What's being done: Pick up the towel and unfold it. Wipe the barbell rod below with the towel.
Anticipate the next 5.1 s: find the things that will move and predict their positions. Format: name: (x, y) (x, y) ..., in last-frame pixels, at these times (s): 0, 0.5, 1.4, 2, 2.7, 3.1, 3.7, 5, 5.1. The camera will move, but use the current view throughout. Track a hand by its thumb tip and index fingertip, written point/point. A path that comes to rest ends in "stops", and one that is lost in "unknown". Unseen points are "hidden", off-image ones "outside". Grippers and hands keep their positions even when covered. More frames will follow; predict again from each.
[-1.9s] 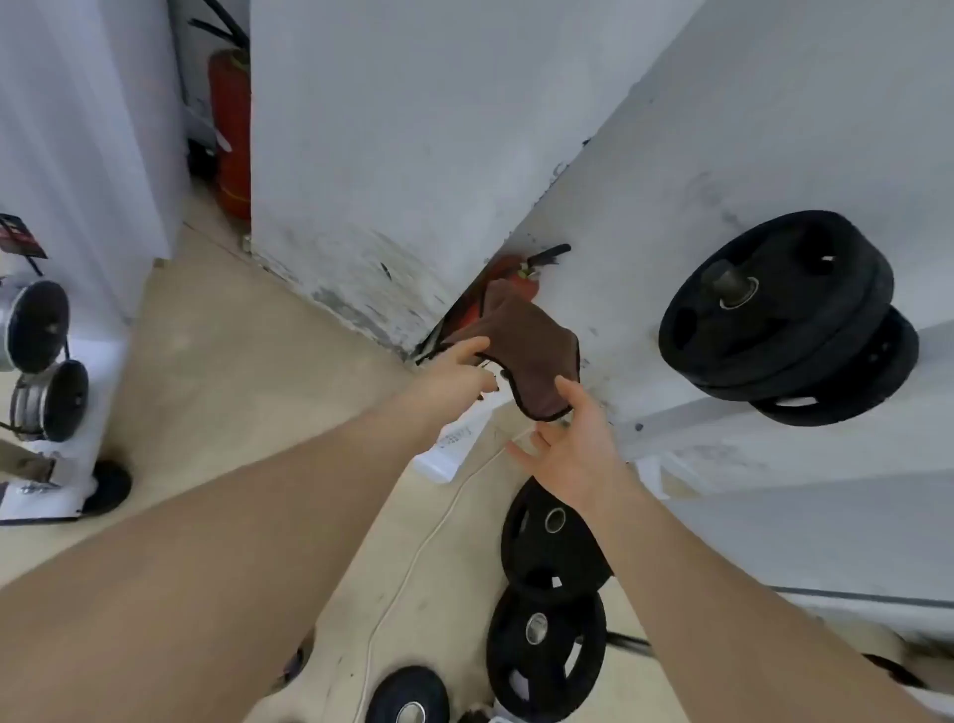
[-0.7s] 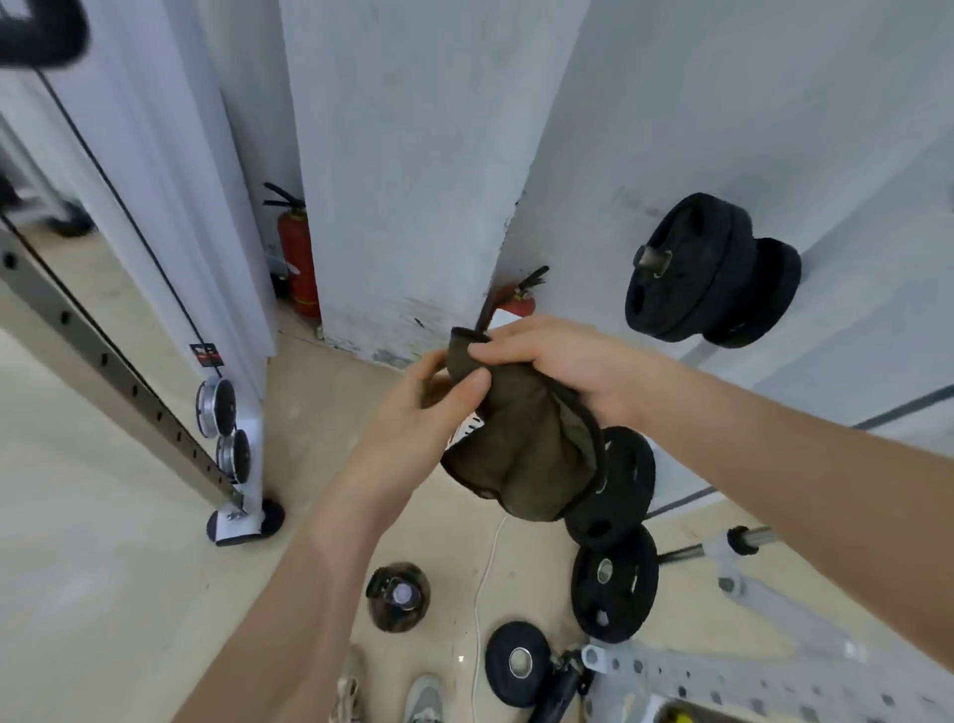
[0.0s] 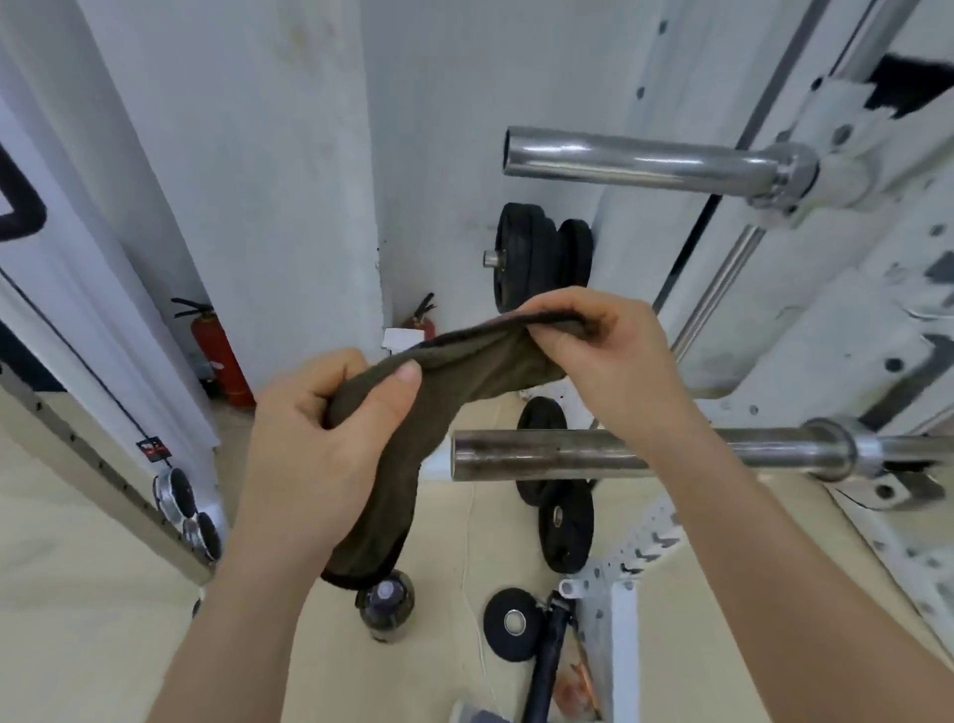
dark olive-brown towel: (432, 400) outside outside outside outside outside outside outside outside
left hand: (414, 355)/(387, 426) (921, 580)/(786, 558) outside outside outside outside outside outside outside
right hand: (534, 324)/(510, 314) outside outside outside outside outside outside outside outside

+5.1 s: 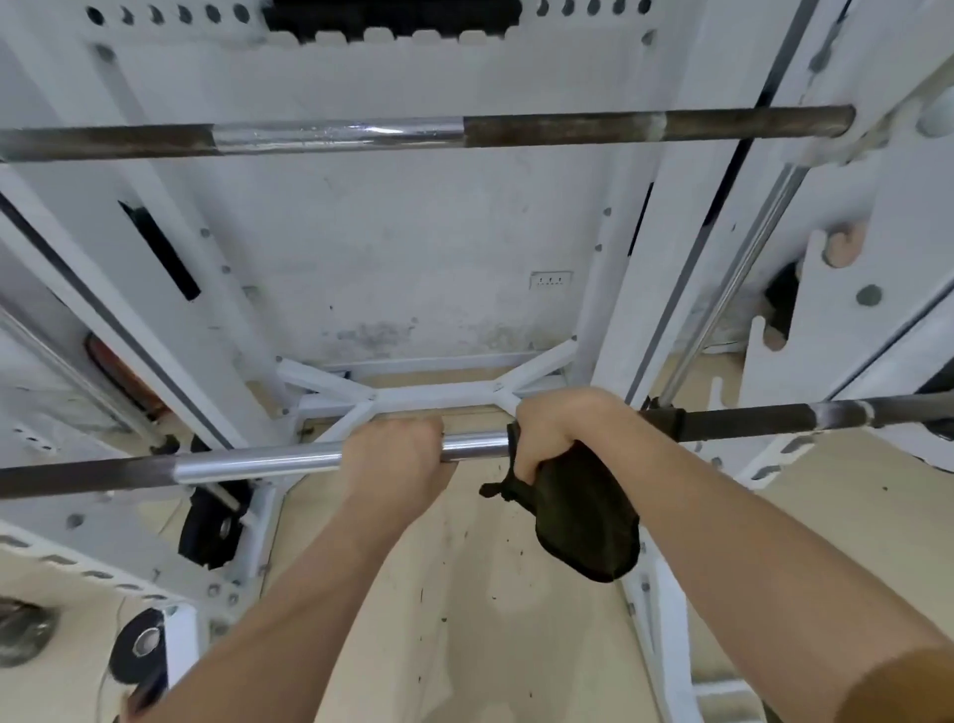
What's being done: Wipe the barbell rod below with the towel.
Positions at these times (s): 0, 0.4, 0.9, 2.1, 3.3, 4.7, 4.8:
dark olive-brown towel: (578, 499) (609, 427) (521, 450) (494, 508) (632, 436) (795, 425) (725, 426)
left hand: (439, 448)/(423, 452) (442, 473)/(431, 466) (385, 450)/(376, 462) (395, 457)/(384, 462) (458, 463)/(462, 439) (598, 433)/(600, 442) (592, 436)/(599, 446)
right hand: (524, 473)/(531, 459) (529, 445)/(524, 435) (424, 445)/(413, 447) (449, 478)/(461, 466) (534, 464)/(535, 439) (687, 442)/(680, 422) (633, 458)/(626, 440)

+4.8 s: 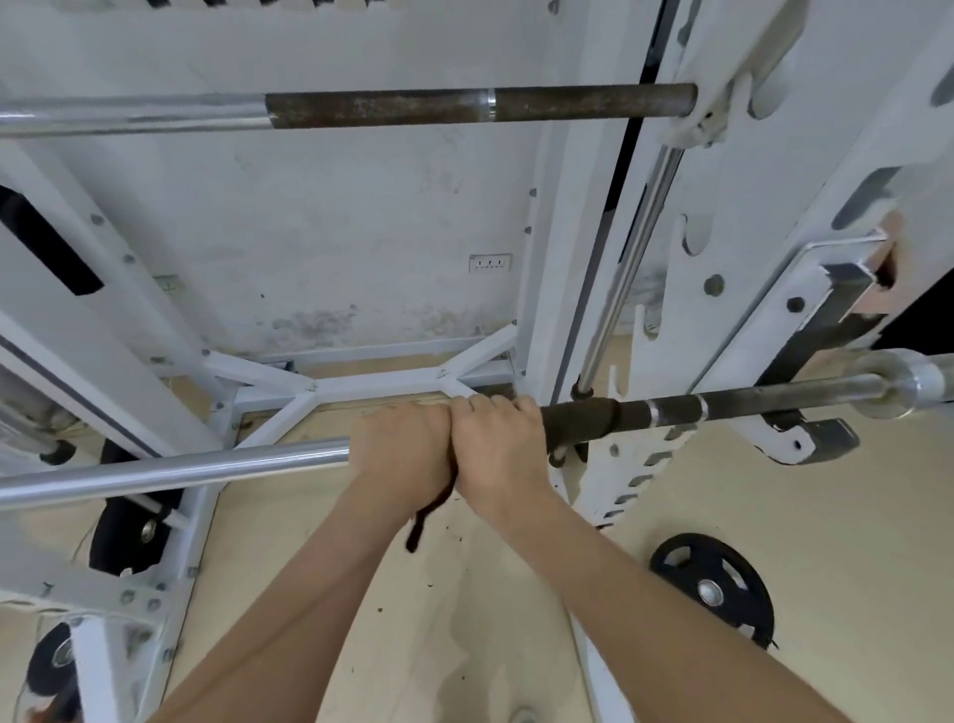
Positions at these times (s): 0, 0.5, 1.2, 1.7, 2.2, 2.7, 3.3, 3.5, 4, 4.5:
dark olive-brown towel: (563, 423) (635, 420) (614, 420) (561, 461) (618, 449) (634, 431) (663, 424) (641, 432) (610, 447) (364, 454)
left hand: (430, 439)/(432, 450) (458, 447)/(458, 430) (472, 397)/(442, 440) (465, 414)/(438, 463) (445, 409)/(428, 458) (428, 418)/(439, 391) (444, 433)/(423, 434) (424, 471)/(413, 447) (439, 410)/(439, 441) (204, 461)/(237, 427)
right hand: (474, 460)/(465, 441) (519, 462)/(525, 430) (511, 419)/(517, 432) (512, 401)/(526, 429) (587, 390)/(617, 429) (648, 387)/(660, 408) (696, 387)/(682, 398) (525, 434)/(544, 446) (603, 408)/(612, 422) (233, 507)/(216, 479)

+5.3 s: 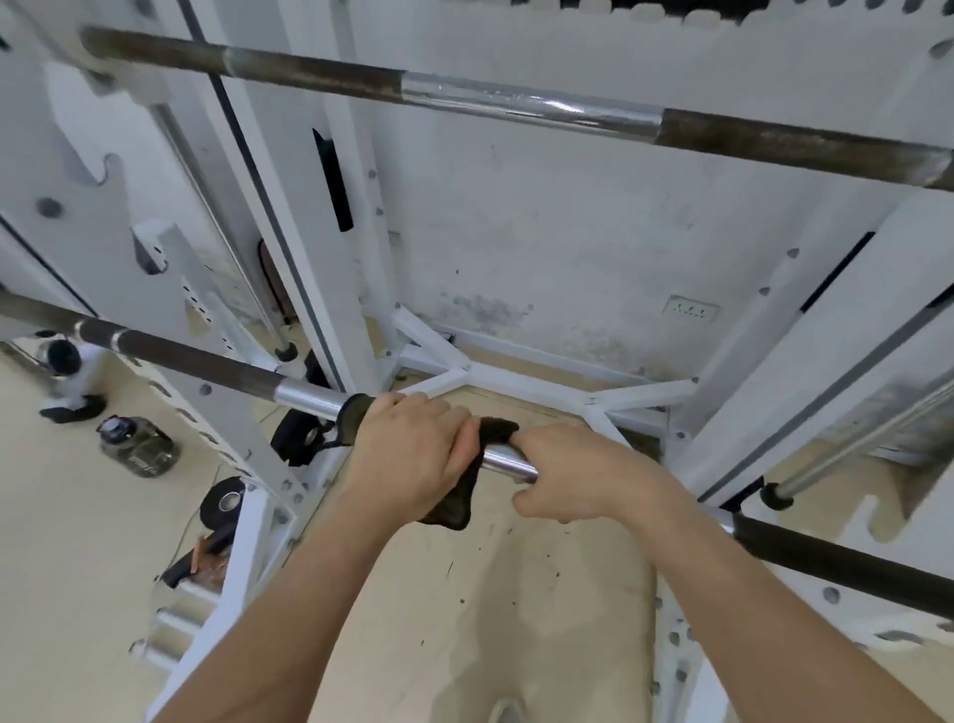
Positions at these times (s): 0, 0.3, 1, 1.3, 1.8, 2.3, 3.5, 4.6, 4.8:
dark olive-brown towel: (455, 484) (344, 437) (166, 399) (186, 393) (121, 353) (68, 355) (75, 312) (225, 360) (137, 333)
left hand: (461, 411)/(439, 444) (344, 361)/(322, 406) (212, 316)/(177, 348) (224, 317)/(180, 355) (233, 358)/(178, 356) (79, 289)/(60, 325) outside/(46, 292) (167, 307)/(203, 322) (56, 283)/(111, 302)
right hand: (519, 493)/(526, 482) (442, 446)/(445, 440) (235, 399)/(248, 397) (239, 395)/(239, 392) (242, 399)/(244, 393) (237, 396)/(232, 395) (105, 343)/(146, 299) (204, 380)/(249, 396) (194, 341)/(237, 330)

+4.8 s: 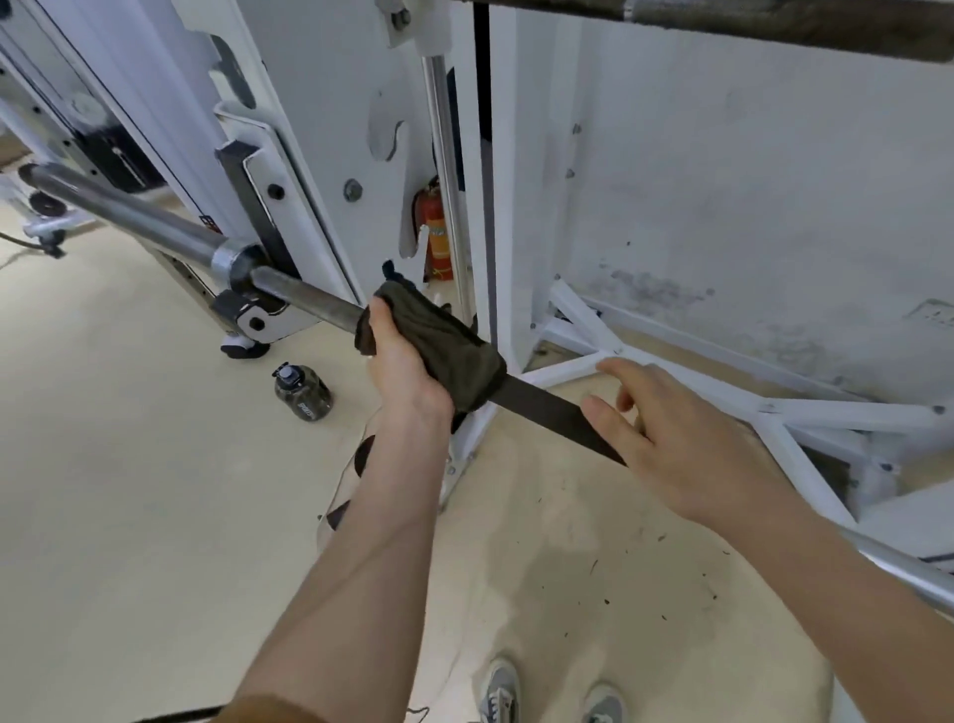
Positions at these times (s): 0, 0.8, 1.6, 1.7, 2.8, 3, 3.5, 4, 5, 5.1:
dark olive-brown towel: (440, 346) (568, 372) (446, 396) (527, 426) (831, 539) (936, 598) outside outside outside outside
left hand: (380, 289)/(410, 304) (408, 315)/(405, 320) (384, 305)/(381, 335) (388, 306)/(387, 334) (778, 447)/(754, 460) (914, 556)/(845, 557) outside outside outside outside
right hand: (583, 400)/(590, 372) (622, 225)/(603, 218) (436, 373)/(469, 363) (529, 414)/(560, 417) (695, 477)/(716, 489) (936, 642)/outside outside outside outside outside

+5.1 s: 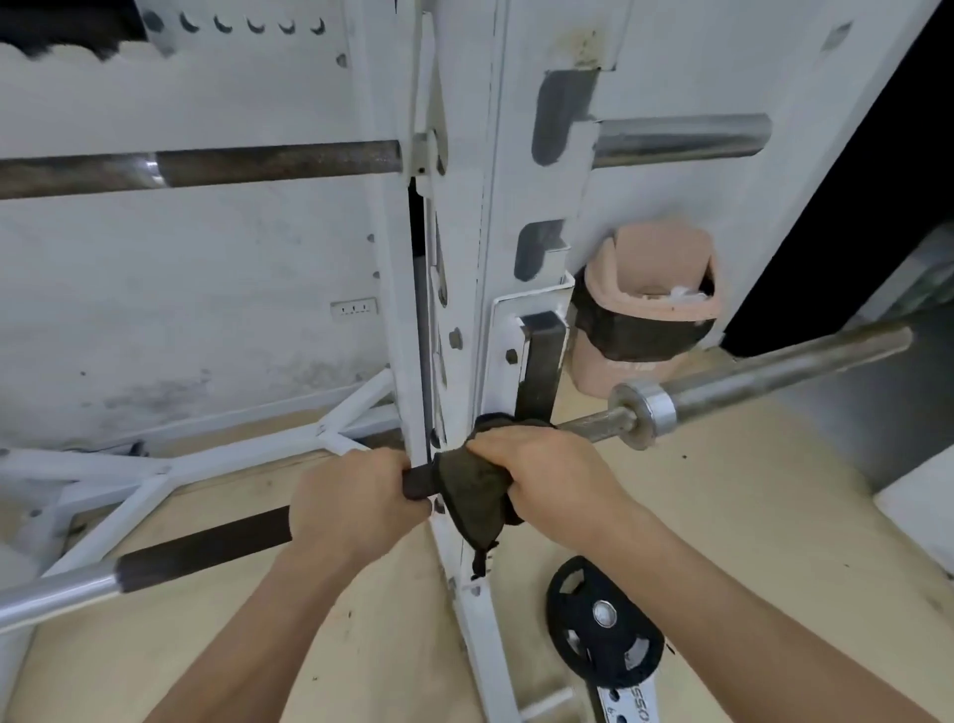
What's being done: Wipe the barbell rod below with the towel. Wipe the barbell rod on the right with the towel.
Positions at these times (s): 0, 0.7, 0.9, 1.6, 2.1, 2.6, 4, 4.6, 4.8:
dark olive-brown towel: (477, 484) (544, 440) (549, 429) (580, 465) (574, 454) (652, 414) (749, 379) (717, 373) (823, 356)
left hand: (420, 492)/(397, 499) (498, 477)/(488, 463) (510, 467)/(519, 443) (545, 484)/(556, 465) (526, 474)/(553, 447) (577, 429)/(597, 425) (674, 427)/(645, 373) (670, 435)/(638, 380) (677, 429)/(647, 379)
right hand: (512, 475)/(471, 460) (576, 448)/(564, 439) (563, 442)/(560, 438) (592, 489)/(586, 497) (602, 484)/(580, 471) (620, 440)/(584, 418) (688, 386)/(660, 378) (691, 380)/(668, 383) (760, 355)/(735, 351)

